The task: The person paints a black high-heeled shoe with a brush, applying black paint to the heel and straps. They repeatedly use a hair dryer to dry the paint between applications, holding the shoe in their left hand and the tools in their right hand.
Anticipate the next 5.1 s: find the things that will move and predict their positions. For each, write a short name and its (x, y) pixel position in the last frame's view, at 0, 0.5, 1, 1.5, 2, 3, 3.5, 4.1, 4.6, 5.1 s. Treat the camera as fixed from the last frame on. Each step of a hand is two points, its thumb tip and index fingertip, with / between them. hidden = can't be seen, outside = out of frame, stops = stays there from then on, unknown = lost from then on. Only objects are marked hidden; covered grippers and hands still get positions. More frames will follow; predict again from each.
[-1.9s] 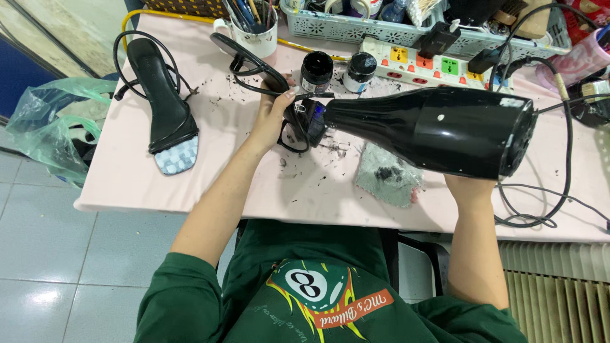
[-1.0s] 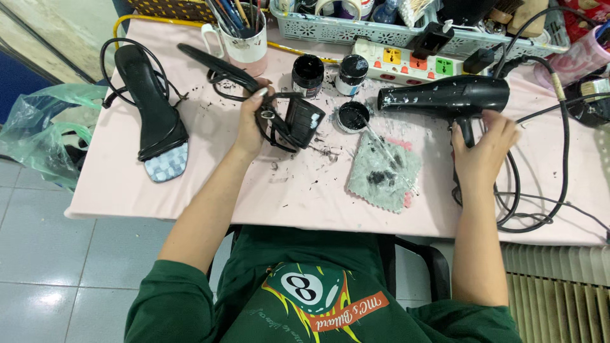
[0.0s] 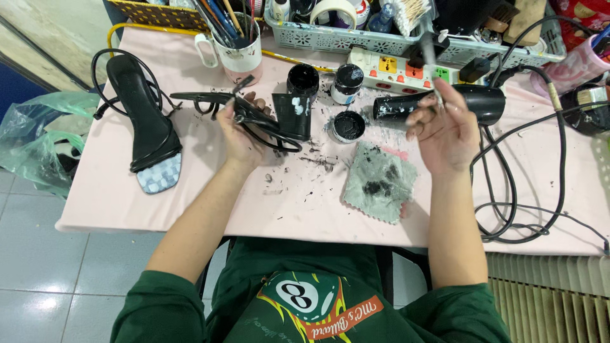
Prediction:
all-black strappy block-heel sandal: (252, 114) (258, 116) (260, 118) (260, 118) (265, 119) (269, 117) (269, 117) stops
thin silver-handled paintbrush: (437, 88) (420, 126) (384, 132) (373, 141) (359, 167) (371, 155) (362, 162) (356, 169) (356, 153) (351, 157)
left hand: (227, 103)/(253, 96) (235, 103)/(266, 91) (237, 105)/(267, 95) (242, 108)/(262, 108) (259, 115)/(264, 111) (270, 118)/(270, 111) (271, 118)/(272, 111) (269, 117)/(273, 113) (266, 112)/(279, 112) (266, 112)/(278, 111)
right hand: (448, 104)/(437, 86) (406, 122)/(407, 120) (374, 128)/(379, 127) (382, 140)/(389, 144) (344, 150)/(351, 151) (360, 138)/(366, 144) (352, 148)/(356, 151) (341, 158)/(347, 155) (346, 148)/(351, 146) (341, 151)/(346, 148)

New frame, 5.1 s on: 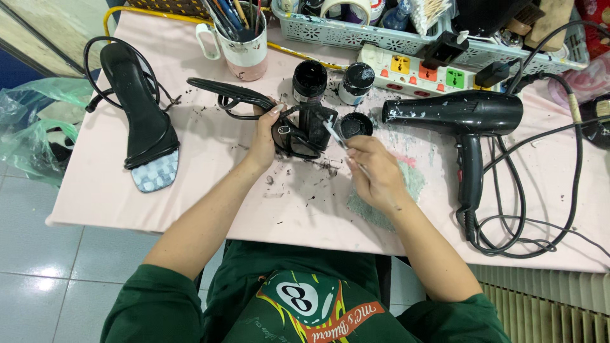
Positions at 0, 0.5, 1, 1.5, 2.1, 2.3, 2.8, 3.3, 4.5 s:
thin silver-handled paintbrush: (360, 165) (367, 163) (370, 159) (378, 173) (395, 153) (394, 157) (391, 158) (399, 132) (388, 161)
left hand: (272, 110)/(284, 109) (270, 109)/(281, 107) (268, 111)/(273, 105) stops
right hand: (351, 159)/(357, 157) (358, 157)/(364, 156) (367, 156)/(373, 158) (362, 160)/(368, 164) (385, 146)/(388, 150) (385, 147)/(389, 151) (386, 145)/(387, 155) (390, 122)/(395, 134) (381, 143)/(386, 153)

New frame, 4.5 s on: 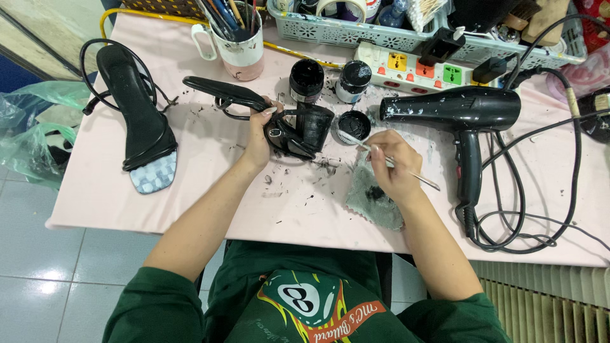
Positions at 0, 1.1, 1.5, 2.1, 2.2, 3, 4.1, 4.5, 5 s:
thin silver-handled paintbrush: (386, 159) (381, 168) (375, 175) (390, 173) (377, 180) (369, 178) (387, 167) (382, 184) (382, 182)
left hand: (267, 112)/(271, 104) (267, 116)/(272, 106) (264, 112)/(270, 102) (265, 113)/(270, 105) (267, 114)/(271, 105) (273, 115)/(277, 110) (231, 108)/(258, 105) stops
right hand: (379, 141)/(384, 151) (374, 151)/(384, 166) (369, 154)/(377, 170) (381, 152)/(382, 167) (373, 156)/(376, 173) (361, 157)/(365, 173) (386, 153)/(389, 162) (372, 163)/(379, 175) (377, 164)/(381, 175)

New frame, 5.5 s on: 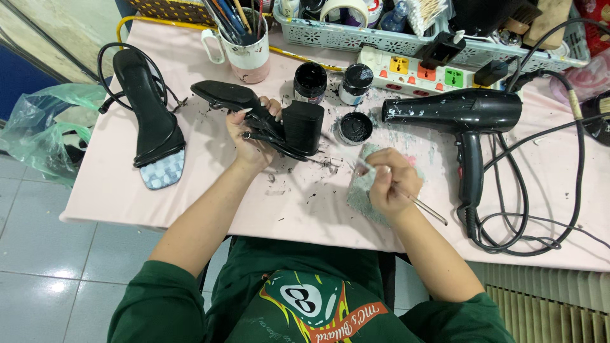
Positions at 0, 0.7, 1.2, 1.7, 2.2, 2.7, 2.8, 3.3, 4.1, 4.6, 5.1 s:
thin silver-handled paintbrush: (386, 181) (391, 156) (379, 160) (379, 193) (389, 174) (389, 165) (391, 172) (397, 147) (378, 188) (428, 146) (378, 172)
right hand: (379, 161)/(384, 171) (394, 143)/(393, 154) (391, 158)/(390, 159) (368, 173)/(372, 180) (388, 160)/(387, 168) (396, 161)/(394, 163) (396, 160)/(393, 166) (413, 138)/(404, 145) (383, 181)/(385, 177) (419, 140)/(421, 145) (462, 164)/(492, 150)

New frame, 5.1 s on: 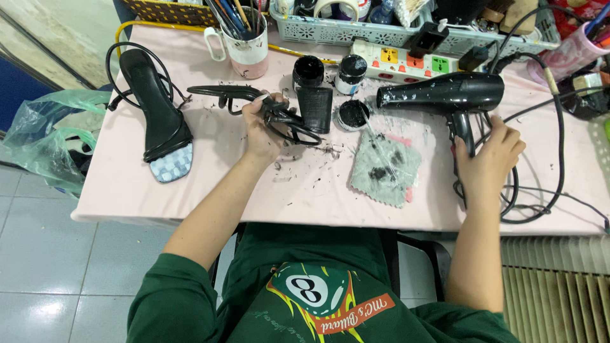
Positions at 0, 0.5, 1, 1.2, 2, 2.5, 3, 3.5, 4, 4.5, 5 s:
all-black strappy block-heel sandal: (274, 108) (285, 109) (283, 108) (283, 107) (279, 108) (275, 108) (274, 108) (274, 110) (275, 112) (269, 120) (267, 120)
black hair dryer: (454, 95) (458, 99) (457, 81) (443, 91) (446, 107) (468, 104) (452, 108) (470, 124) (492, 112) (476, 109) (466, 113)
left hand: (256, 101)/(270, 97) (277, 101)/(288, 104) (278, 99)/(288, 102) (279, 100)/(288, 103) (271, 100)/(274, 100) (254, 99)/(271, 98) (257, 102)/(272, 98) (250, 98)/(269, 97) (235, 101)/(275, 95) (241, 97)/(286, 96) (237, 98)/(290, 104)
right hand: (456, 140)/(481, 123) (451, 137)/(462, 137) (455, 144)/(478, 121) (444, 144)/(465, 123) (445, 149)/(463, 137) (454, 148)/(471, 138) (440, 148)/(456, 146) (450, 152)/(467, 154) (455, 150)/(488, 140) (437, 148)/(462, 142) (428, 151)/(449, 144)

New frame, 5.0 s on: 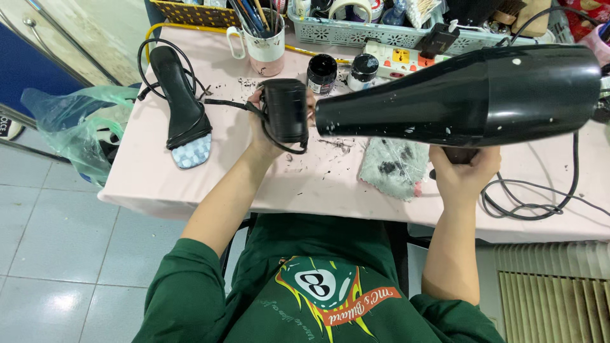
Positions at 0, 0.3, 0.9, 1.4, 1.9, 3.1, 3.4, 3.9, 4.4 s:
all-black strappy block-heel sandal: (284, 109) (283, 102) (283, 100) (282, 101) (286, 92) (291, 105) (296, 107) (295, 119) (287, 118)
black hair dryer: (472, 100) (483, 120) (473, 110) (499, 79) (469, 101) (461, 106) stops
left hand: (257, 87)/(306, 94) (256, 90)/(287, 89) (268, 97)/(274, 87) (260, 89)/(280, 87) (281, 79)/(290, 84) (285, 115)/(289, 103) (288, 118)/(292, 105) (284, 122)/(289, 112) (269, 115)/(286, 113)
right hand: (436, 141)/(456, 133) (448, 141)/(488, 126) (450, 134)/(491, 116) (482, 127)/(498, 120) (468, 132)/(491, 126) (332, 172)/(343, 151) (345, 153)/(349, 143) (354, 134)/(355, 125) (327, 130)/(340, 121)

